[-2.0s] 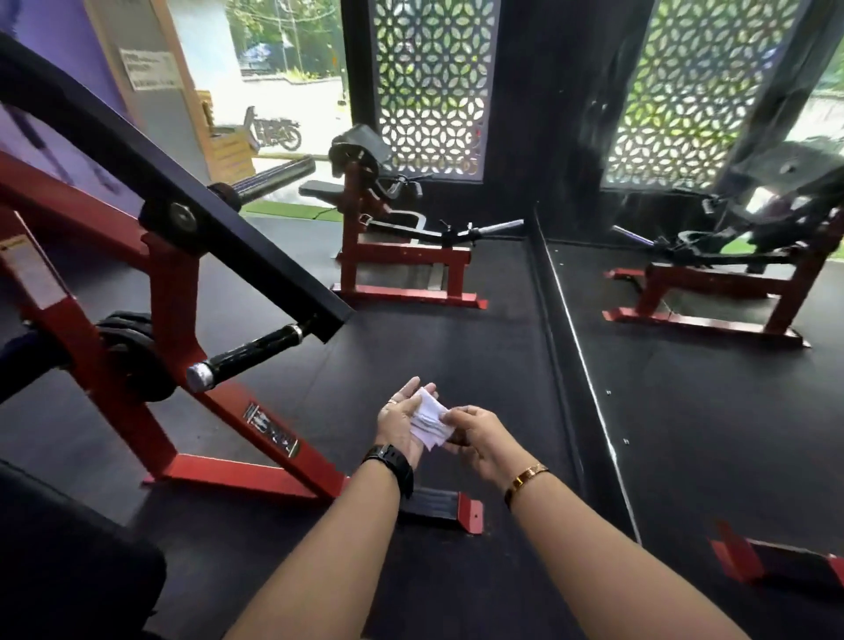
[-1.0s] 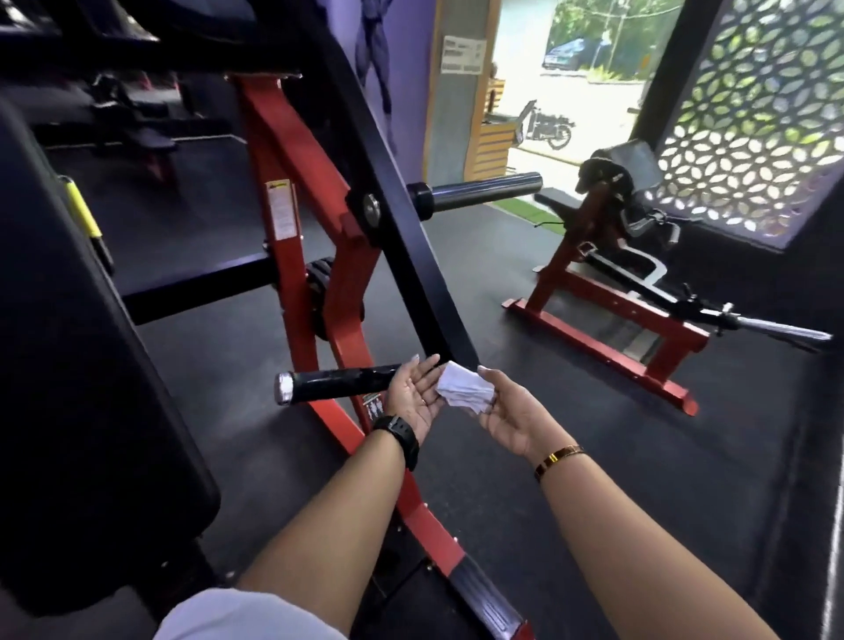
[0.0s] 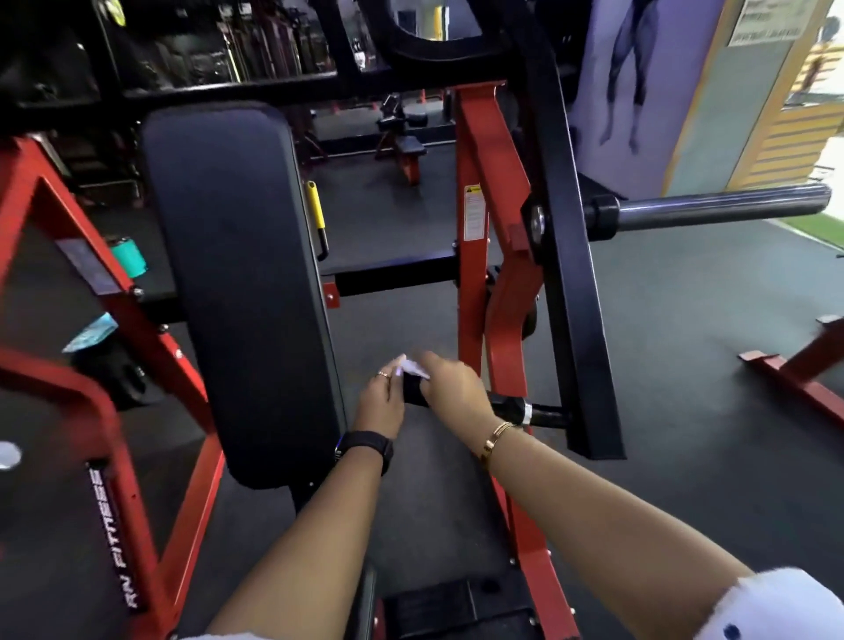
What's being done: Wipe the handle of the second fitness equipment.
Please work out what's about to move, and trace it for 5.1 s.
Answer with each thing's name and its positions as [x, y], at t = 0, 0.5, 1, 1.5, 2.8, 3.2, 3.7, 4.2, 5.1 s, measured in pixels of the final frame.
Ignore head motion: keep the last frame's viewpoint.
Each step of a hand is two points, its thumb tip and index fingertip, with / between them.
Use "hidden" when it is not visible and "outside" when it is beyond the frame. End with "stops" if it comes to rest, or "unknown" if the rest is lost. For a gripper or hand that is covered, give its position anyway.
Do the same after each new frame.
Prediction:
folded white wipe: [413, 367] [426, 381] [444, 371] [490, 393] hidden hidden hidden hidden [483, 427]
left hand: [397, 370]/[405, 360] [397, 394]/[406, 358] [394, 405]/[400, 356] [436, 410]/[431, 358] [414, 415]/[420, 353] stops
right hand: [433, 381]/[419, 363] [447, 414]/[431, 377] [450, 398]/[438, 365] [503, 424]/[491, 387] [444, 392]/[433, 378] [495, 387]/[485, 391] [438, 377]/[431, 383] [467, 421]/[445, 385] [481, 425]/[486, 406]

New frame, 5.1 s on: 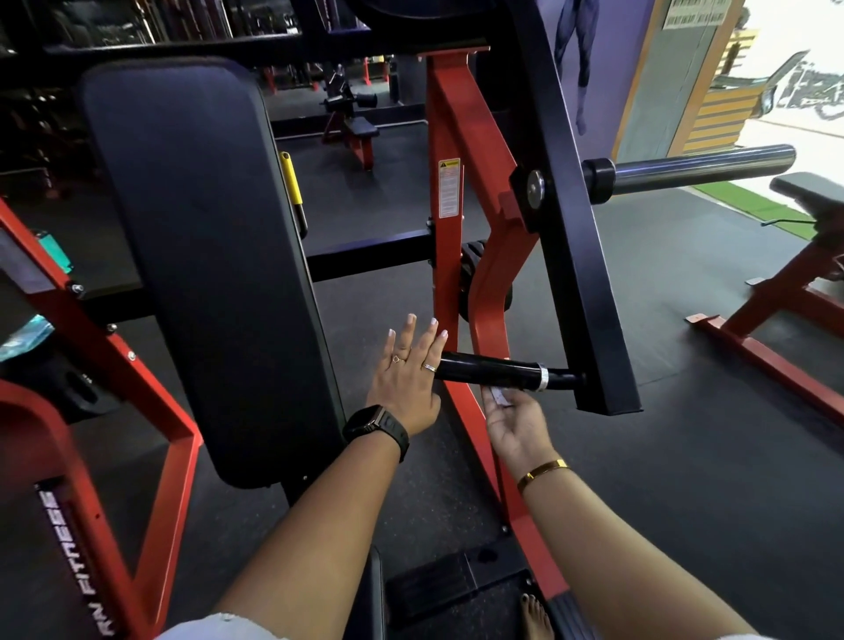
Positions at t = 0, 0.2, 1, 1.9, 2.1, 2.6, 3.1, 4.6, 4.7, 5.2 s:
folded white wipe: [500, 396] [445, 391] [403, 328] [400, 348] [397, 347] [444, 364] [470, 368] [471, 376] [508, 382] [532, 374]
left hand: [429, 386]/[439, 324] [435, 383]/[440, 325] [367, 345]/[385, 332] [339, 341]/[390, 341] [342, 340]/[394, 340] [421, 349]/[430, 319] [434, 378]/[442, 321] [465, 373]/[444, 312] [472, 379]/[445, 313] [478, 381]/[444, 314]
right hand: [498, 393]/[500, 375] [438, 390]/[442, 370] [433, 344]/[413, 328] [415, 378]/[405, 376] [412, 375]/[399, 363] [473, 388]/[444, 370] [498, 380]/[475, 354] [491, 416]/[469, 381] [531, 428]/[512, 383] [537, 399]/[543, 363]

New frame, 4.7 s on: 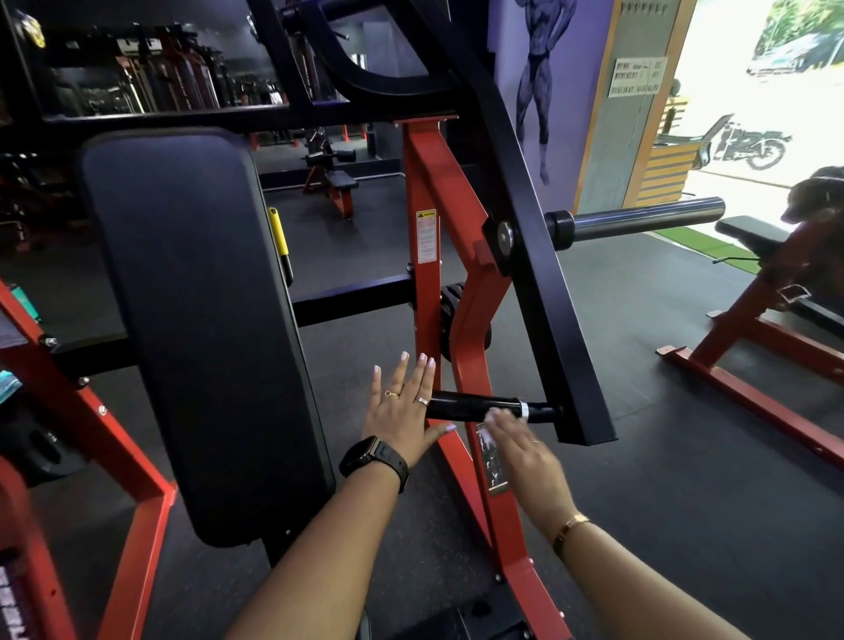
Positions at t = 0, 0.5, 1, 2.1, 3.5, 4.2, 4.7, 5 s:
folded white wipe: [491, 418] [512, 409] [500, 400] [387, 386] [461, 400] [489, 412] [510, 420] [522, 425]
left hand: [456, 416]/[427, 353] [462, 417]/[427, 354] [464, 416]/[428, 355] [352, 364]/[370, 363] [428, 380]/[433, 358] [429, 405]/[419, 347] [426, 418]/[420, 348] [429, 417]/[422, 351]
right hand: [515, 463]/[494, 418] [519, 433]/[522, 398] [506, 438]/[506, 397] [397, 402]/[389, 394] [483, 442]/[463, 391] [455, 399]/[447, 371] [529, 414]/[511, 394] [532, 471]/[526, 422]

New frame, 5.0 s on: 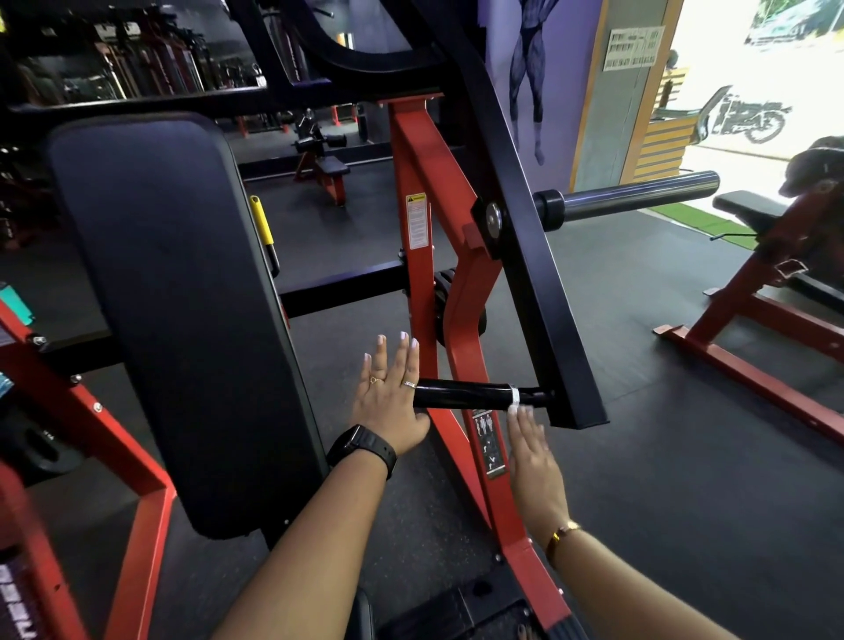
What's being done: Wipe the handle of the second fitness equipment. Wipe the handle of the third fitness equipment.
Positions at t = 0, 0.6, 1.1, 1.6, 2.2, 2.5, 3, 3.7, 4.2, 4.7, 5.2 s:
folded white wipe: [513, 410] [433, 412] [423, 373] [442, 368] [516, 375] [668, 412] outside outside outside outside outside
left hand: [418, 406]/[409, 339] [407, 358]/[394, 338] [381, 341]/[406, 343] [429, 340]/[436, 335] [505, 356]/[508, 361] [653, 384]/[659, 384] outside outside outside outside outside
right hand: [523, 456]/[517, 407] [420, 412]/[416, 413] [433, 377]/[420, 361] [443, 376]/[453, 351] [529, 387]/[532, 373] [688, 437]/[670, 413] outside outside outside outside outside

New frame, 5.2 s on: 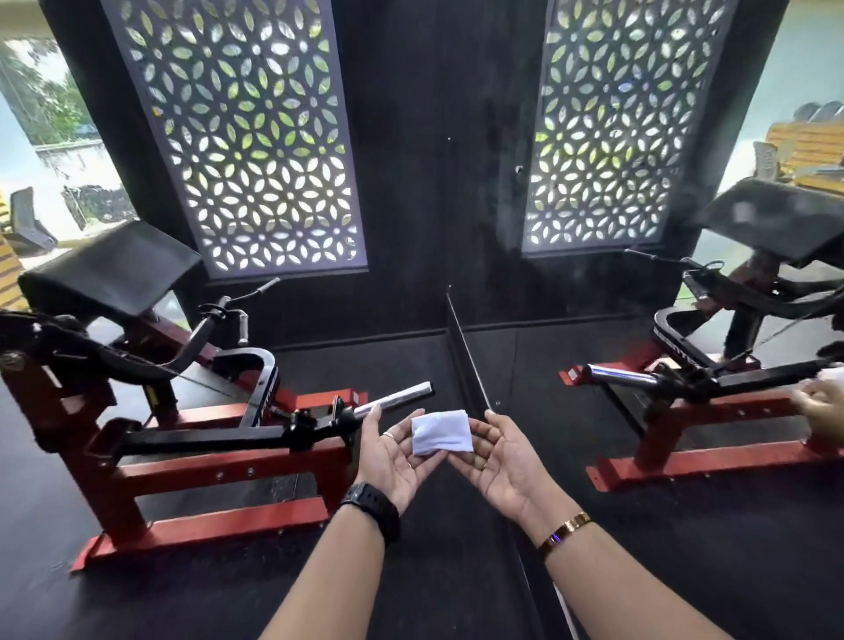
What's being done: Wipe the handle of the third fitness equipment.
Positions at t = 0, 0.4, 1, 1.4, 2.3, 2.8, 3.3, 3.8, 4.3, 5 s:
folded white wipe: [442, 433] [407, 321] [422, 260] [400, 245] [310, 262] [295, 265] [303, 252] [293, 253] [264, 257] [228, 289]
left hand: [383, 397]/[425, 414] [368, 297]/[399, 314] [394, 246]/[415, 259] [372, 236]/[392, 245] [281, 261]/[302, 265] [272, 263]/[287, 267] [284, 251]/[298, 256] [273, 252]/[289, 255] [243, 257]/[260, 260] [211, 291]/[226, 292]
right hand: [478, 408]/[458, 418] [436, 307]/[421, 314] [440, 249]/[431, 255] [412, 235]/[405, 241] [314, 250]/[311, 258] [296, 256]/[295, 261] [301, 245]/[302, 248] [291, 245]/[292, 248] [262, 251]/[262, 254] [223, 285]/[223, 289]

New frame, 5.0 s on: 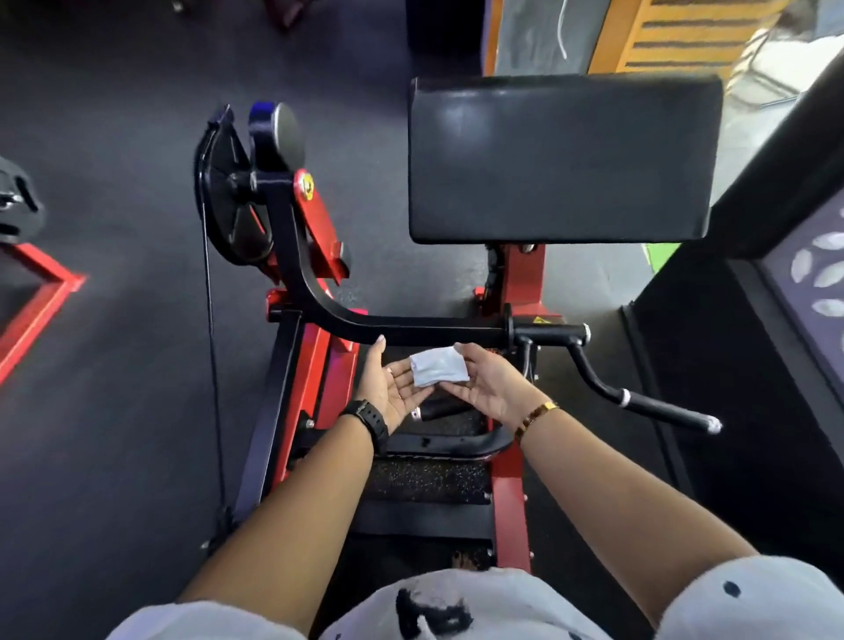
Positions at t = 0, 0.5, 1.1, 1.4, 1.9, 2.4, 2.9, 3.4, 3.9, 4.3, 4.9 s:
folded white wipe: [439, 366] [435, 370] [426, 410] [424, 410] [428, 410] [442, 401] [463, 395] [471, 395] [471, 398] [496, 395] [477, 393]
left hand: [388, 339]/[429, 364] [391, 350]/[411, 365] [427, 416]/[423, 396] [427, 413]/[425, 397] [426, 413]/[425, 396] [426, 410]/[424, 395] [430, 414]/[424, 396] [417, 416]/[425, 386] [429, 441]/[424, 388] [427, 448]/[426, 390] [423, 445]/[426, 389]
right hand: [451, 350]/[441, 354] [432, 369]/[434, 360] [444, 424]/[427, 406] [449, 417]/[435, 404] [447, 423]/[435, 407] [451, 420]/[436, 398] [471, 398]/[461, 375] [483, 407]/[468, 375] [488, 406]/[475, 374] [505, 408]/[500, 379] [478, 393]/[483, 388]

